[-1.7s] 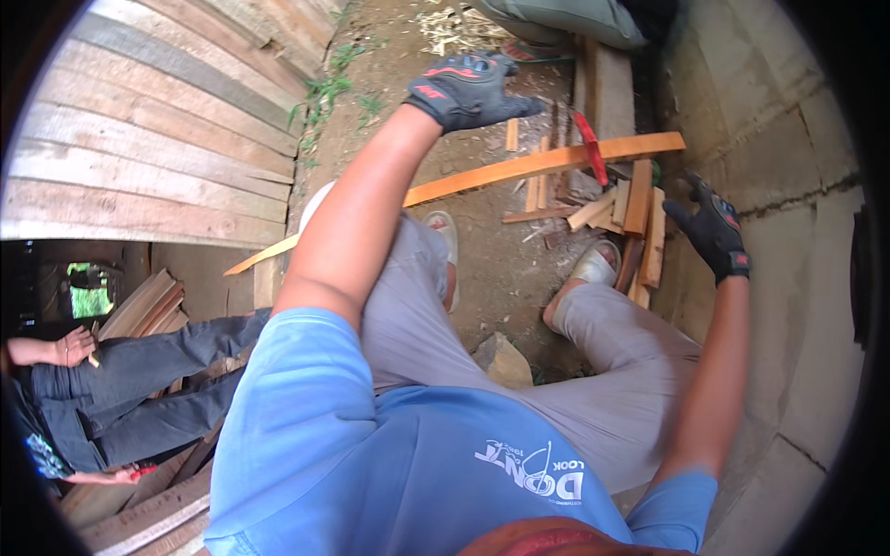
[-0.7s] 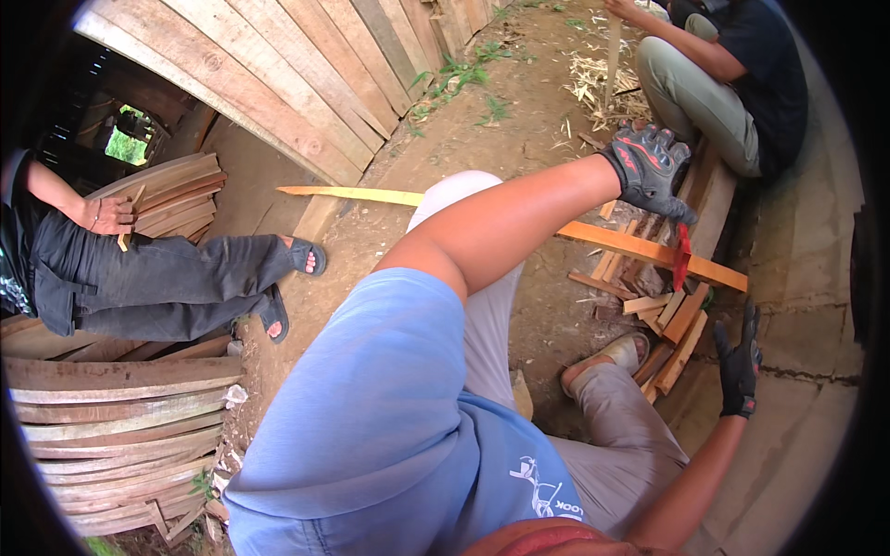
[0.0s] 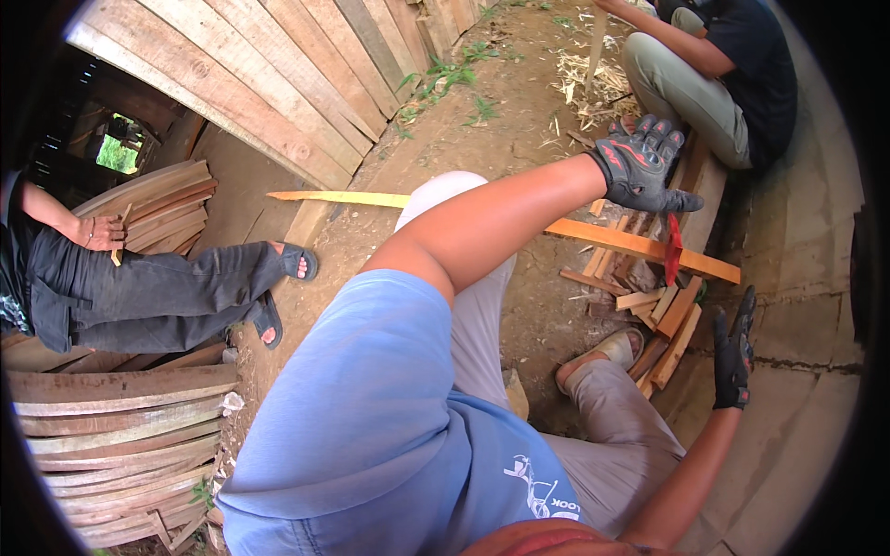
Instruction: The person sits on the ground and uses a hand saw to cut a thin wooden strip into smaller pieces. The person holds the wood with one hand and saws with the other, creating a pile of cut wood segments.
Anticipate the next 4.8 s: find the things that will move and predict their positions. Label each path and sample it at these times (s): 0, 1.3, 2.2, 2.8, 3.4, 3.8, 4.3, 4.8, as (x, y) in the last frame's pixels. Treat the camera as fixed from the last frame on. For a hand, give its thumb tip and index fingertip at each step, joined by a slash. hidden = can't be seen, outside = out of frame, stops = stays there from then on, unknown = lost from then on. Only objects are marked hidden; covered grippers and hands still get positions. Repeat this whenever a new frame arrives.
long curved wooden strip: (553, 225) (553, 225) (553, 225) (553, 225) (553, 225) (553, 225) (508, 214) (527, 212)
left hand: (696, 210)/(674, 131) (683, 214)/(677, 134) (690, 131)/(720, 153) (709, 278)/(704, 277) (638, 327)/(638, 299) (722, 287)/(718, 239) (613, 266)/(602, 231) (641, 249)/(638, 224)
right hand: (720, 313)/(749, 290) (742, 316)/(756, 293) (772, 299)/(799, 293) (718, 283)/(695, 267) (676, 308)/(675, 283) (735, 341)/(708, 299) (671, 360)/(658, 349) (673, 248)/(700, 246)

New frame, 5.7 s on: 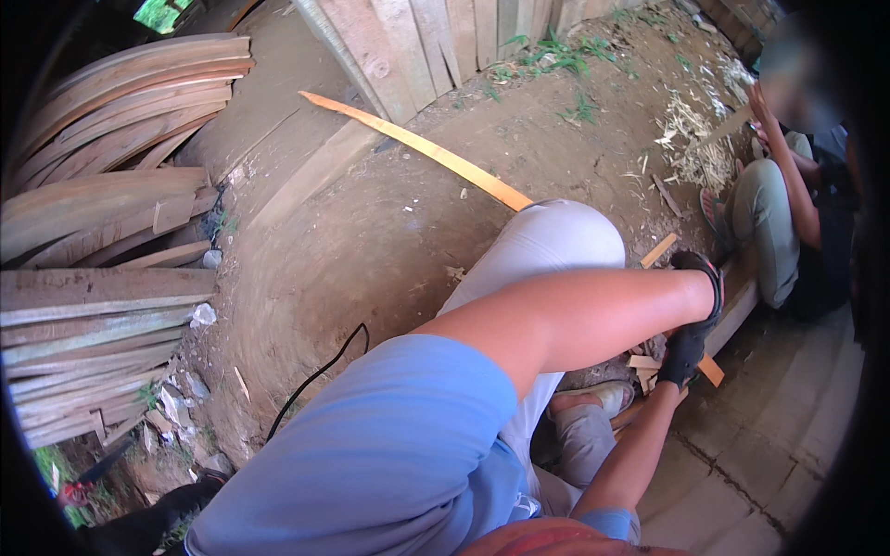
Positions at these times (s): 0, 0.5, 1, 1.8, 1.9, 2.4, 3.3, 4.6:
long curved wooden strip: (517, 200) (620, 318) (644, 303) (612, 271) (677, 316) (680, 310) (599, 264) (598, 262)
red-handled hand saw: (683, 335) (667, 342) (704, 314) (695, 314) (679, 295) (688, 294) (704, 309) (698, 417)
left hand: (700, 347)/(695, 314) (676, 335)/(670, 298) (666, 333)/(664, 293) (652, 314)/(656, 297) (643, 308)/(644, 293) (640, 301)/(646, 286) (651, 323)/(649, 300) (651, 321)/(650, 299)
right hand: (686, 316)/(685, 319) (650, 350)/(662, 349) (684, 325)/(696, 318) (674, 301)/(695, 291) (667, 298)/(684, 290) (665, 297)/(691, 290) (681, 318)/(696, 311) (656, 453)/(672, 444)

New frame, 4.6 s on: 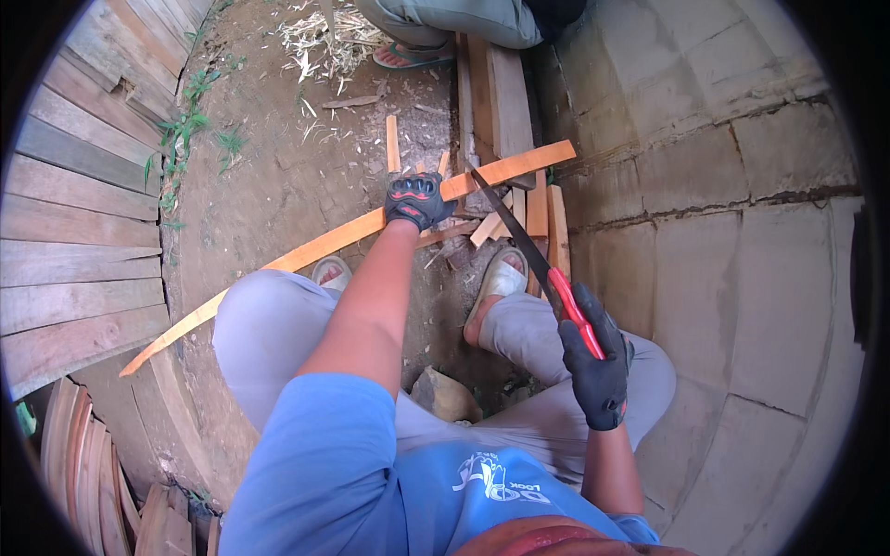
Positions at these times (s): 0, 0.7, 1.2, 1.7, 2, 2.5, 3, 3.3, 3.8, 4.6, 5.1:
red-handled hand saw: (551, 277) (482, 178) (483, 174) (499, 178) (529, 246) (555, 233) (555, 223) (555, 219) (520, 180) (479, 155) (563, 281)
left hand: (451, 201)/(432, 187) (454, 202)/(435, 187) (447, 187)/(445, 179) (455, 195)/(447, 173) (456, 195)/(445, 172) (458, 186)/(444, 174) stops
right hand: (566, 325)/(577, 292) (496, 204)/(504, 182) (498, 199)/(505, 179) (516, 212)/(521, 189) (547, 296)/(550, 262) (579, 277)/(583, 248) (580, 267)/(584, 235) (580, 263)/(584, 234) (552, 219)/(557, 191) (499, 182)/(499, 162) (583, 325)/(586, 298)

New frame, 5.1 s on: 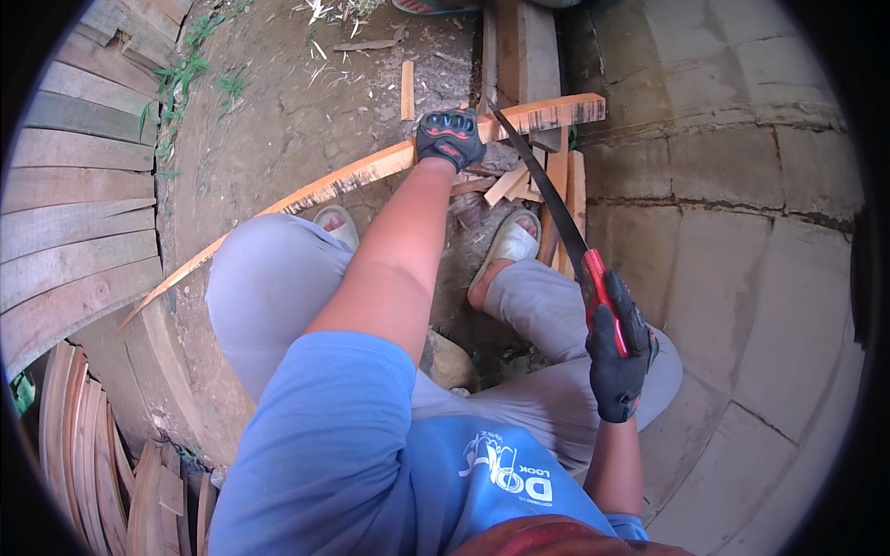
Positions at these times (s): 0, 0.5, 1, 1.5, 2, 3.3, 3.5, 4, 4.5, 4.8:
red-handled hand saw: (585, 256) (502, 99) (532, 159) (538, 163) (516, 125) (581, 256) (536, 175) (514, 129) (518, 142) (493, 83)
right hand: (602, 306)/(607, 278) (518, 125)/(522, 107) (551, 201)/(555, 174) (560, 203)/(563, 177) (535, 163)/(538, 138) (593, 302)/(601, 271) (552, 218)/(555, 186) (529, 167)/(531, 143) (541, 184)/(544, 158) (502, 106)/(506, 93)

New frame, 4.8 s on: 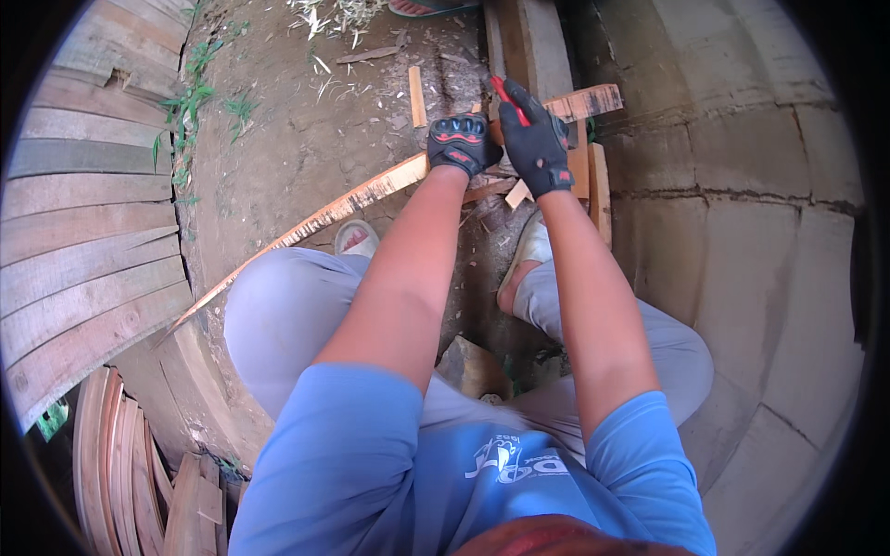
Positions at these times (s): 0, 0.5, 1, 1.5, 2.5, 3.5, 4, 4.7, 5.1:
red-handled hand saw: (496, 83) (580, 221) (494, 80) (589, 235) (594, 259) (602, 272) (489, 82) (575, 212) (502, 107)
right hand: (509, 107)/(512, 91) (599, 270)/(603, 238) (502, 100)/(504, 84) (608, 288)/(612, 250) (611, 309)/(615, 272) (615, 326)/(623, 290) (496, 100)/(501, 84) (596, 259)/(599, 228) (515, 125)/(517, 107)

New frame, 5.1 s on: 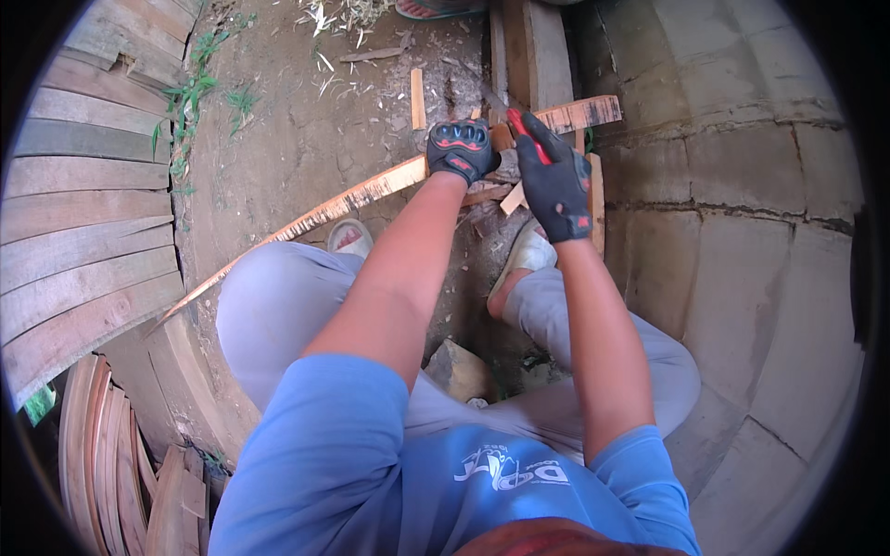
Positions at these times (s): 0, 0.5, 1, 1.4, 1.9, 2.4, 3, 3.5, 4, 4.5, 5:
red-handled hand saw: (510, 115) (505, 106) (595, 266) (532, 153) (541, 150) (555, 169) (589, 233) (513, 110) (523, 146) (525, 153) (538, 154)
left hand: (495, 151)/(479, 138) (495, 150)/(481, 137) (492, 152)/(480, 134) (494, 155)/(480, 137) (496, 155)/(478, 136) (494, 154)/(480, 135) (490, 153)/(478, 133) (488, 141)/(472, 122) (495, 175)/(481, 157) (487, 158)/(481, 145) (489, 162)/(481, 142)
right hand: (522, 134)/(525, 116) (519, 135)/(522, 114) (608, 318)/(614, 286) (547, 190)/(551, 166) (561, 183)/(562, 164) (569, 211)/(573, 187) (604, 283)/(611, 248) (532, 140)/(531, 121) (541, 185)/(541, 160) (540, 188)/(540, 164) (562, 193)/(564, 168)

